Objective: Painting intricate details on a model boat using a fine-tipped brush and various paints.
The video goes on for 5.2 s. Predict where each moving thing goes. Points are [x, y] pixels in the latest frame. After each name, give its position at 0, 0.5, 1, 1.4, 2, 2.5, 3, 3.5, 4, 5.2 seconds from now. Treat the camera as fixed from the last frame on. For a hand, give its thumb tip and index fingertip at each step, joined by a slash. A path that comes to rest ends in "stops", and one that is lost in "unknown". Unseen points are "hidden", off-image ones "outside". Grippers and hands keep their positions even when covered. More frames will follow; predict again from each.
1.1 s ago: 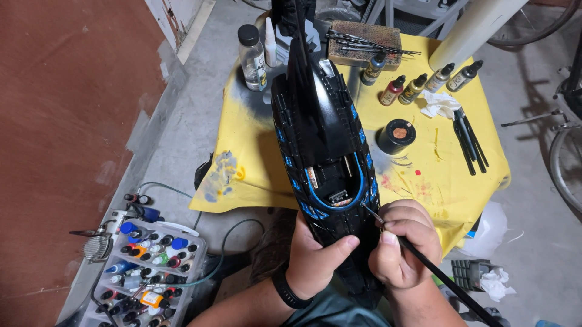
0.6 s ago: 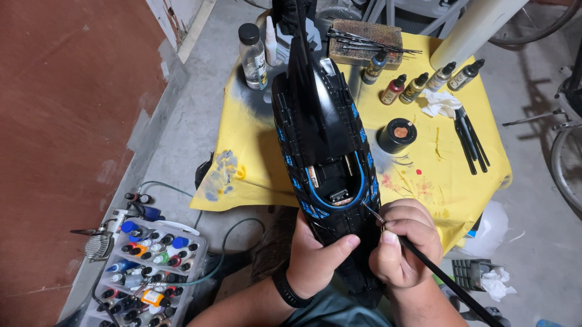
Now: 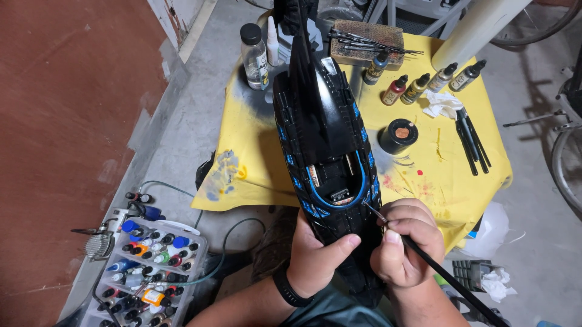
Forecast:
black model boat with blue trim: [330, 167] [331, 167] [329, 167] [332, 167] [337, 169] [341, 169] stops
long black fine-tipped paintbrush: [435, 266] [435, 265] [454, 261] [457, 237] [461, 222] [432, 261] [422, 255] [416, 253] stops
left hand: [354, 236]/[329, 200] [354, 235]/[328, 200] [354, 232]/[331, 196] [354, 230]/[343, 195] [348, 235]/[329, 196] stops
right hand: [392, 231]/[394, 228] [392, 229]/[394, 227] [403, 227]/[406, 225] [410, 219]/[411, 215] [425, 216]/[423, 210] [384, 241]/[388, 236] [371, 231]/[374, 226] stops

